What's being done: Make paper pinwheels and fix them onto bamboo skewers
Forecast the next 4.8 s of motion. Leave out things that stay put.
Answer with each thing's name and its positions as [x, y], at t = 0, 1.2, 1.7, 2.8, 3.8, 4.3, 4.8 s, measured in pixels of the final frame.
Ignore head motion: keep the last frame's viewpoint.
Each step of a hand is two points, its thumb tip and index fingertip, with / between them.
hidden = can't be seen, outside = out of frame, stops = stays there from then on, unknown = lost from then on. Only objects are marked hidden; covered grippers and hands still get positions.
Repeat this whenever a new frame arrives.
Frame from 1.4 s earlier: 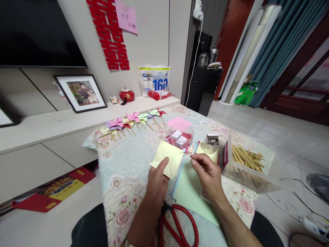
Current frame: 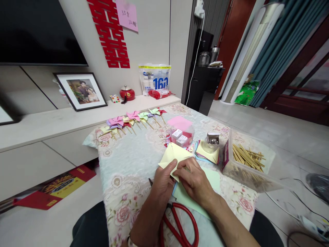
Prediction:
pale yellow paper pinwheel: [175, 160] [179, 160] [181, 163] [177, 159] [180, 161] stops
left hand: [179, 160]/[180, 157] [183, 162]/[184, 165] [185, 165]/[185, 171] [182, 162]/[180, 161] [181, 163]/[181, 170] [184, 165]/[182, 174] [182, 164]/[179, 174]
right hand: [182, 174]/[174, 176] [185, 166]/[186, 172] [186, 166]/[187, 172] [181, 172]/[180, 177] [185, 168]/[188, 173] [186, 167]/[188, 173] [188, 166]/[189, 170]

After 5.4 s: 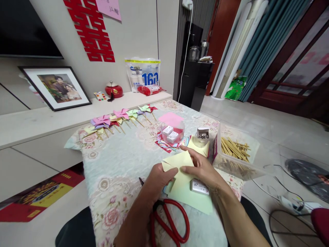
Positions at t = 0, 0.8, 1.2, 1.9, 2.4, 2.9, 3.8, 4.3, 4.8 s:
pale yellow paper pinwheel: [179, 168] [179, 164] [177, 163] [168, 160] [169, 160] [172, 160] [173, 160] [174, 160] [175, 167]
left hand: [179, 169]/[177, 173] [179, 164]/[181, 161] [179, 163]/[179, 160] [170, 160]/[171, 157] [172, 161]/[172, 158] [174, 163]/[174, 159] [175, 164]/[175, 160] [176, 164]/[176, 161] [177, 169]/[178, 166]
right hand: [182, 169]/[179, 146] [181, 163]/[184, 141] [179, 162]/[183, 142] [179, 166]/[172, 168] [176, 171]/[172, 173] [176, 167]/[178, 172] [178, 166]/[179, 171] [177, 165]/[180, 171] [190, 156]/[188, 145]

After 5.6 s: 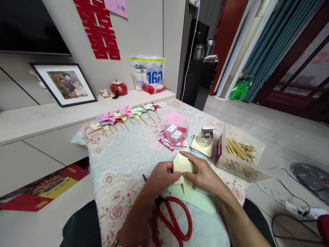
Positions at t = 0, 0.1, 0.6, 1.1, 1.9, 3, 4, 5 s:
pale yellow paper pinwheel: [182, 172] [182, 172] [183, 170] [184, 162] [179, 161] [173, 162] [174, 164] [175, 164]
left hand: [182, 174]/[184, 173] [182, 174]/[183, 173] [183, 172]/[181, 172] [184, 163]/[184, 157] [179, 161]/[179, 160] [176, 162]/[176, 159] [178, 165]/[178, 163] [179, 166]/[179, 165]
right hand: [187, 173]/[179, 151] [187, 173]/[179, 151] [187, 172]/[178, 150] [186, 160]/[188, 143] [189, 155]/[192, 141] [184, 169]/[179, 171] [182, 167]/[183, 172] [184, 167]/[184, 172]

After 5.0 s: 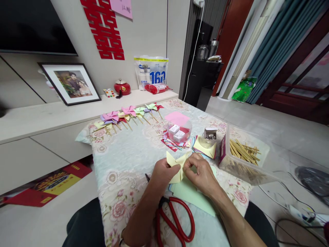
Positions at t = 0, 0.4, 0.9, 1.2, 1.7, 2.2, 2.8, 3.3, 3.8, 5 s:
pale yellow paper pinwheel: [178, 165] [179, 164] [179, 164] [179, 164] [184, 175] [183, 177] [185, 173] [186, 162] [183, 163] [182, 167]
left hand: [182, 167]/[182, 166] [183, 167]/[182, 166] [183, 166]/[182, 165] [182, 166]/[182, 166] [185, 177]/[187, 177] [182, 179]/[185, 178] [186, 175]/[185, 170] [187, 166]/[184, 161] [183, 163]/[180, 163] [186, 166]/[186, 164]
right hand: [187, 167]/[187, 173] [187, 167]/[187, 172] [187, 167]/[187, 173] [186, 167]/[186, 173] [191, 169]/[189, 146] [189, 178]/[180, 154] [190, 177]/[182, 151] [189, 162]/[194, 141] [185, 164]/[187, 146] [184, 167]/[186, 147]

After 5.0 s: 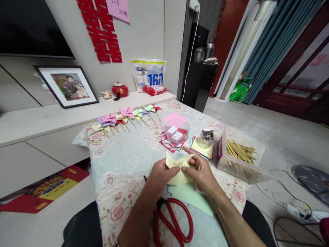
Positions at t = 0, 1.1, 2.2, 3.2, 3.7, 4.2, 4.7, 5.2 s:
pale yellow paper pinwheel: [180, 167] [172, 163] [175, 167] stops
left hand: [183, 167]/[183, 164] [175, 161]/[175, 158] [179, 167]/[178, 165] stops
right hand: [182, 167]/[184, 147] [185, 168]/[177, 168] [182, 169]/[183, 174] [183, 170]/[184, 175] [184, 170]/[185, 175] [184, 170]/[185, 175] [184, 170]/[185, 175] [185, 162]/[186, 163]

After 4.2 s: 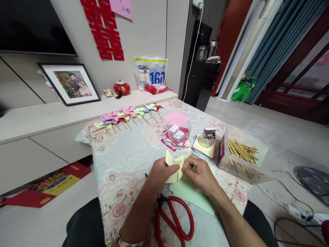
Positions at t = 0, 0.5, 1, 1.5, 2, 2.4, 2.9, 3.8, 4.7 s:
pale yellow paper pinwheel: [178, 165] [178, 164] [179, 165] [181, 167] [179, 165] [175, 160] [176, 159] [176, 161] [171, 155]
left hand: [182, 166]/[181, 165] [183, 166]/[181, 165] [181, 165]/[181, 163] [186, 167]/[186, 164] [184, 165]/[181, 162] [180, 160]/[177, 157] [179, 160]/[177, 157] [178, 159]/[178, 157] [173, 155]/[174, 153]
right hand: [186, 168]/[187, 173] [186, 169]/[186, 174] [187, 161]/[188, 162] [183, 168]/[185, 147] [185, 166]/[185, 146] [205, 145]/[202, 149] [206, 137]/[208, 135] [206, 138]/[207, 134] [198, 146]/[194, 148]

